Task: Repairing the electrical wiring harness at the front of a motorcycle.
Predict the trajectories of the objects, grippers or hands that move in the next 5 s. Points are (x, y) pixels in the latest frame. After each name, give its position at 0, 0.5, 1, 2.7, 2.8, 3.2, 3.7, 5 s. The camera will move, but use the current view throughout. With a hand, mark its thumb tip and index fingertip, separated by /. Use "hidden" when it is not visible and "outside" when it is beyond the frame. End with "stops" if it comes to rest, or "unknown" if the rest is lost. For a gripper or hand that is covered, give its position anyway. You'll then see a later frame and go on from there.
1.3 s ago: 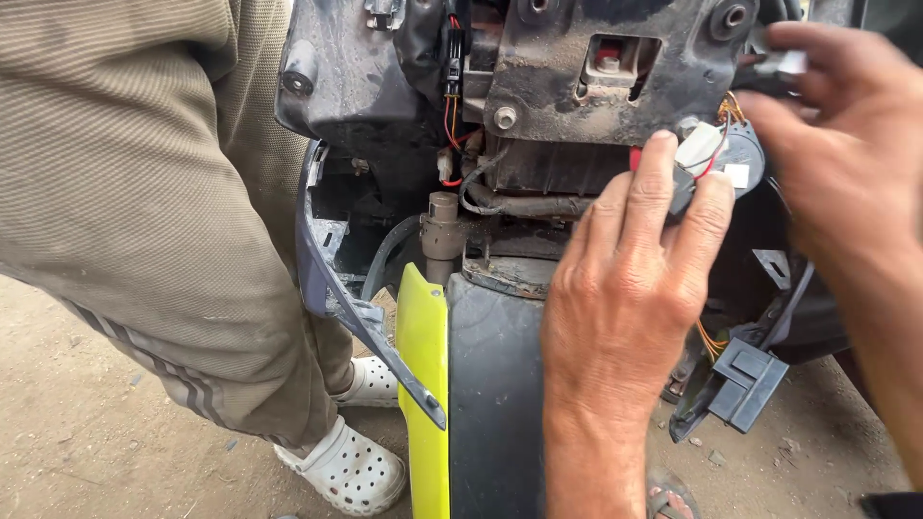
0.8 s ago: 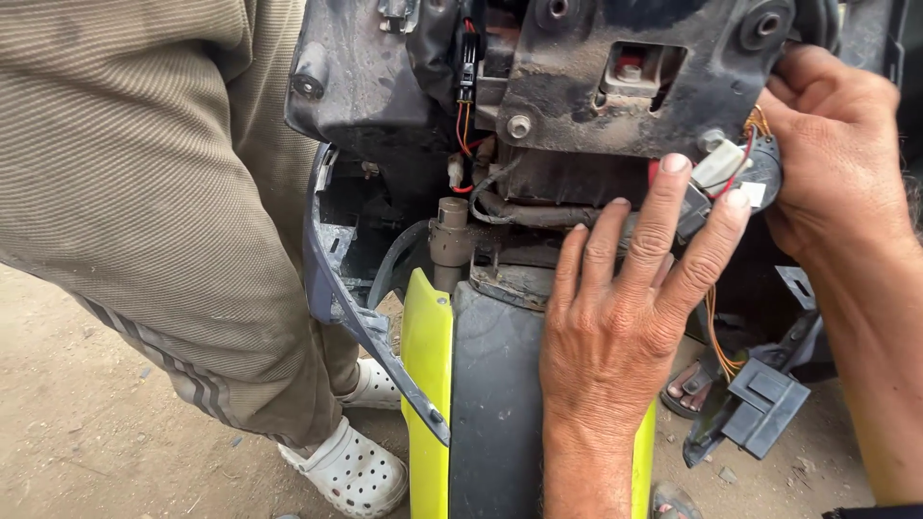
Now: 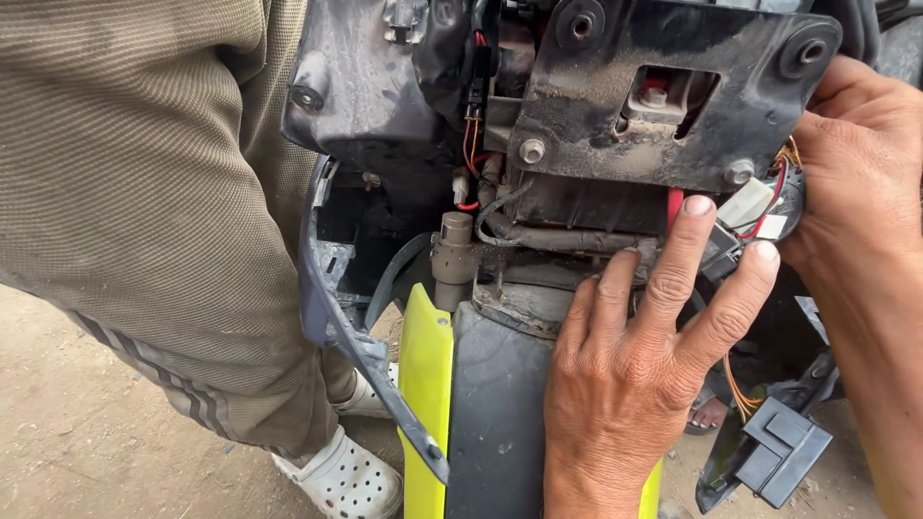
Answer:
relay and white connector wiring bundle: (747, 216) (748, 218) (750, 222) (746, 232) (773, 222) (731, 270) (775, 279) hidden
left hand: (688, 310)/(761, 259) (693, 313)/(767, 258) (702, 323)/(772, 264) (687, 360)/(774, 276) (690, 363)/(779, 271) (674, 388)/(780, 314) (691, 403)/(838, 335) (818, 346)/(797, 305)
right hand: (738, 85)/(739, 60) (750, 105)/(754, 77) (752, 99)/(756, 85) (740, 130)/(759, 89) (739, 136)/(751, 98) (732, 162)/(732, 110) (778, 171)/(772, 110) (777, 171)/(779, 72)

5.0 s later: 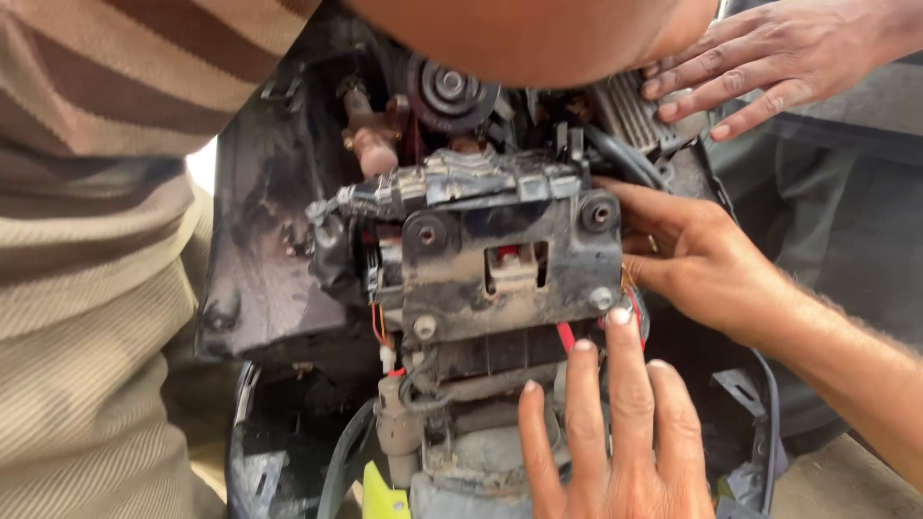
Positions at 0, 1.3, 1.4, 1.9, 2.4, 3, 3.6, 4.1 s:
grey fuse box with orange wires: hidden (810, 241) (823, 226) (722, 249) (768, 340) (762, 294) (673, 316) (691, 319)
relay and white connector wiring bundle: hidden (620, 331) (617, 317) (641, 335) (655, 340) (641, 325) stops
left hand: (669, 399)/(644, 369) (628, 427)/(637, 377) (622, 416)/(624, 366) (736, 374)/(675, 352) (752, 393)/(733, 406) (725, 388)/(700, 388) (616, 447)/(589, 396) (588, 423)/(514, 400)
right hand: (607, 260)/(579, 193) (744, 349)/(716, 319) (738, 303)/(713, 303) (723, 343)/(711, 348) (824, 371)/(757, 258) (814, 317)/(755, 245) (728, 336)/(711, 318) (724, 330)/(703, 279)

